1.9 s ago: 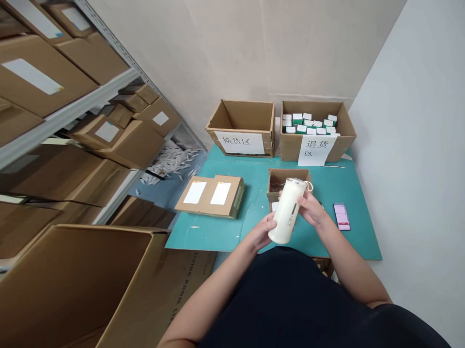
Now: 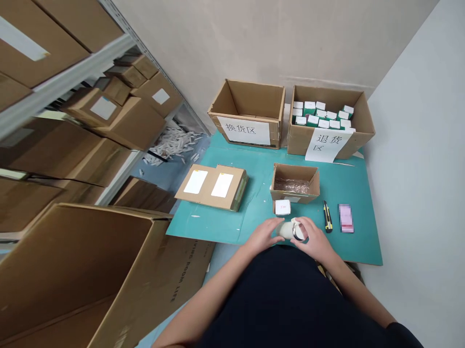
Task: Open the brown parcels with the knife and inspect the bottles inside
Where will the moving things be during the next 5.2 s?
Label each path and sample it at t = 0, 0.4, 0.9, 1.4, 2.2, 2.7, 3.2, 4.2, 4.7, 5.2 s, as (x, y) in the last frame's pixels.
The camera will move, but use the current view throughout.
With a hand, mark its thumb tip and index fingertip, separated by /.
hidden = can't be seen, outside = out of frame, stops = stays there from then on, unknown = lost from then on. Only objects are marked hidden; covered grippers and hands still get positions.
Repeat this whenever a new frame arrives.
cream bottle: (293, 230) (291, 232) (292, 231) (288, 224) (286, 209) (286, 207) (285, 208) hidden hidden hidden
left hand: (285, 240)/(286, 222) (280, 219)/(287, 204) (281, 212)/(284, 204) (276, 201)/(281, 200) (277, 199)/(280, 202) (277, 199)/(279, 202) (277, 199)/(280, 199) (278, 197)/(280, 196) (280, 209)/(283, 206) (281, 215)/(283, 211)
right hand: (294, 239)/(292, 220) (294, 241)/(289, 225) (295, 241)/(291, 224) (291, 233)/(290, 216) (290, 216)/(285, 201) (290, 213)/(287, 198) (287, 216)/(280, 203) (287, 212)/(281, 206) (290, 206)/(288, 201) (292, 211)/(289, 209)

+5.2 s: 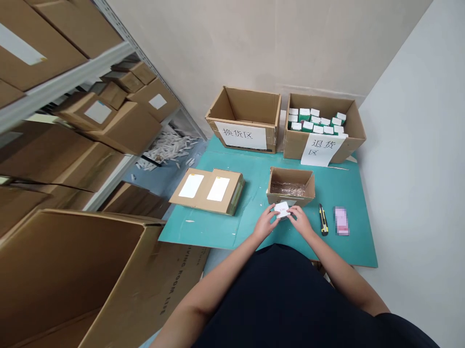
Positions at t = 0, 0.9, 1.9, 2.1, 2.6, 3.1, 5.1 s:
small white and green product box: (282, 211) (280, 211) (275, 223) (270, 225) (269, 225) (292, 178) (320, 110)
left hand: (278, 219)/(280, 214) (279, 220)/(273, 205) (271, 232)/(270, 213) (264, 235)/(266, 213) (254, 234)/(265, 208) (283, 185)/(288, 164) (311, 114)/(313, 111)
right hand: (288, 215)/(285, 213) (291, 211)/(287, 209) (278, 232)/(280, 211) (272, 234)/(275, 212) (270, 236)/(277, 210) (294, 186)/(298, 166) (328, 110)/(328, 105)

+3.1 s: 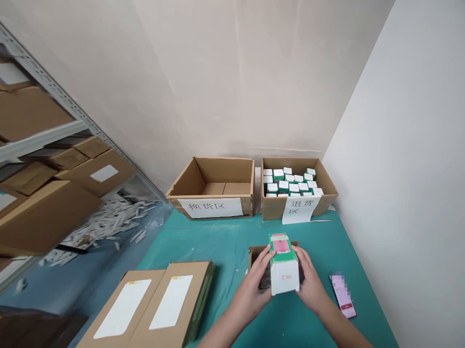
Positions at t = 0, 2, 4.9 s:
small white and green product box: (283, 266) (295, 170) hidden
open brown carton with bubble wrap: (263, 263) (263, 263) outside
left hand: (275, 285)/(277, 252) (289, 177)/(290, 173) outside
right hand: (288, 277)/(288, 248) (302, 170)/(301, 166) unknown

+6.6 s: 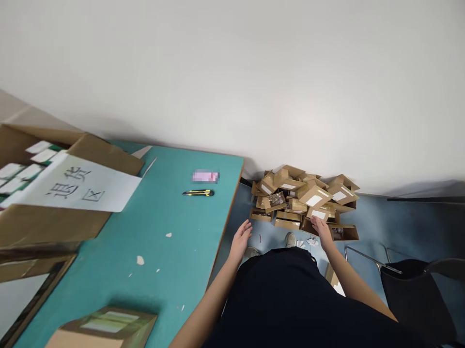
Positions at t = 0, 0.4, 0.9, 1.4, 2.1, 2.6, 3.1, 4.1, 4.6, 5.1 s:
taped brown parcel with white labels: (109, 330) (109, 330) (109, 330) (109, 330) (109, 330) (111, 345) (165, 275) (153, 265) (161, 266) (168, 266)
left hand: (250, 228)/(248, 220) (203, 255)/(205, 246) (173, 291)/(177, 281) (150, 347)/(153, 339) outside outside (136, 322)/(135, 320) (105, 311)/(115, 307) (127, 315)/(130, 310) (112, 311)/(131, 299)
right hand: (317, 217)/(311, 216) (266, 218)/(263, 217) (205, 232)/(208, 233) (161, 263)/(170, 264) outside outside/(69, 338) (156, 259)/(167, 252) (139, 242)/(148, 237) (157, 238)/(163, 235) (148, 239)/(157, 237)

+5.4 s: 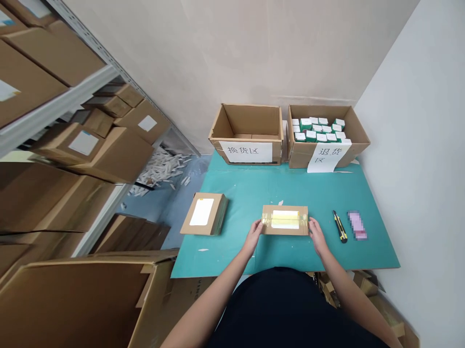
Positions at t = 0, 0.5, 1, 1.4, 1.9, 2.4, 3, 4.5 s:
yellow and black utility knife: (339, 226) (339, 226) (339, 226) (339, 226) (339, 226) (339, 226) (339, 226) (310, 220)
left hand: (261, 222)/(262, 220) (264, 212)/(266, 210) (264, 225)/(265, 222) (261, 221)/(263, 217) (266, 231)/(265, 224) (269, 232)/(267, 224) (266, 230)/(265, 228) (273, 233)/(269, 228)
right hand: (311, 221)/(308, 217) (309, 212)/(306, 207) (309, 224)/(306, 221) (313, 218)/(308, 214) (307, 227)/(305, 221) (305, 228)/(306, 218) (319, 233)/(317, 228) (309, 229)/(308, 219)

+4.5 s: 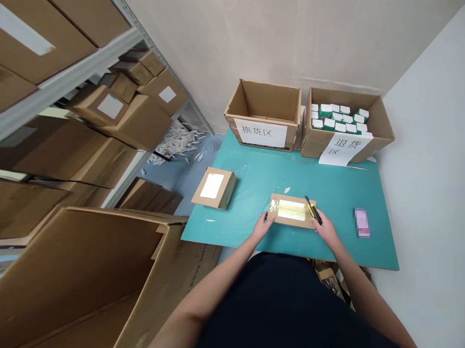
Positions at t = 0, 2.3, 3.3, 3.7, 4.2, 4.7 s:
yellow and black utility knife: (314, 211) (305, 212) (328, 220) (350, 232) (332, 227) (330, 224)
left hand: (275, 216)/(272, 211) (274, 213)/(273, 209) (273, 213)/(271, 209) (272, 213)/(270, 209) (280, 214)/(277, 199) (284, 215)/(291, 199)
right hand: (312, 219)/(311, 209) (311, 215)/(300, 211) (339, 225)/(325, 218) (357, 234)/(345, 225) (335, 233)/(331, 221) (328, 229)/(328, 220)

